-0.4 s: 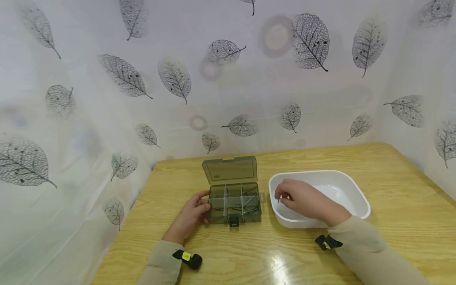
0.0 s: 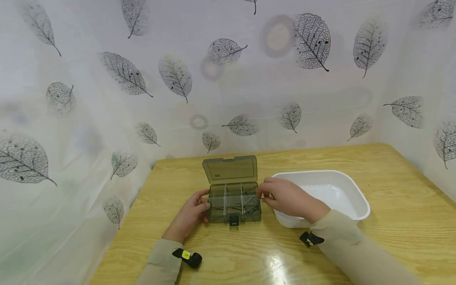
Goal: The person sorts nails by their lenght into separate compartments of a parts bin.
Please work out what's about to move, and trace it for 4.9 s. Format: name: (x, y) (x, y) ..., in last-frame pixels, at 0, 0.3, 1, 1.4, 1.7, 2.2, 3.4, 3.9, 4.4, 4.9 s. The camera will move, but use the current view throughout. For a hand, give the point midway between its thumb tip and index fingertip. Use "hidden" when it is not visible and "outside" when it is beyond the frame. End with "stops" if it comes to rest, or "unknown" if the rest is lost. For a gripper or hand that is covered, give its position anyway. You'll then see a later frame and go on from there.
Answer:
small dark nail: (260, 199) (241, 196) (216, 189) hidden hidden hidden hidden hidden hidden hidden
small dark nail: (280, 195) (280, 195) (280, 195) (280, 195) (280, 195) (280, 195) (282, 201) (287, 209) (289, 206) (281, 197)
right hand: (260, 199) (242, 197) (218, 190) (215, 190) (229, 194) (275, 193) (284, 202) (288, 208) (290, 206) (282, 198)

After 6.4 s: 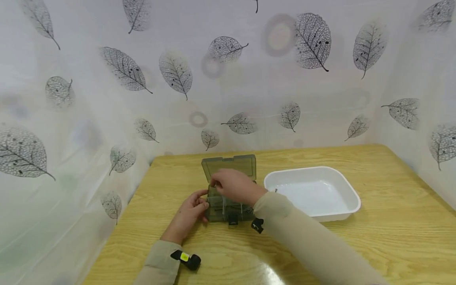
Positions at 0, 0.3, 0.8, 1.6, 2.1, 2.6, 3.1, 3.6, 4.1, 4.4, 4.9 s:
small dark nail: (276, 191) (276, 191) (276, 191) (276, 191) (276, 191) (273, 193) (283, 202) (283, 204) (278, 191) (263, 194) (232, 198)
right hand: (214, 187) (210, 187) (219, 187) (261, 189) (275, 195) (277, 197) (284, 201) (285, 203) (278, 193) (263, 194) (233, 199)

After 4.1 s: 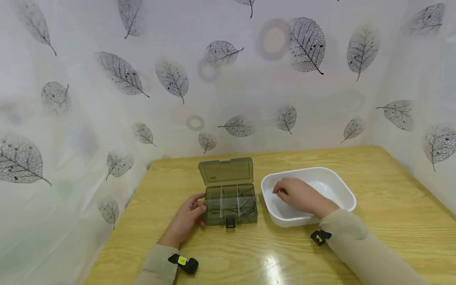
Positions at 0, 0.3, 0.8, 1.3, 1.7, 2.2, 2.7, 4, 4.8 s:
small dark nail: (275, 193) (260, 196) (229, 201) (225, 202) hidden hidden hidden hidden hidden
left hand: (205, 201) (205, 201) (205, 200) (205, 201) (205, 201) (199, 186) (200, 166) (222, 209) (225, 210)
right hand: (275, 195) (259, 196) (230, 202) (225, 203) (237, 198) (253, 173) (247, 164) (232, 210) (231, 212)

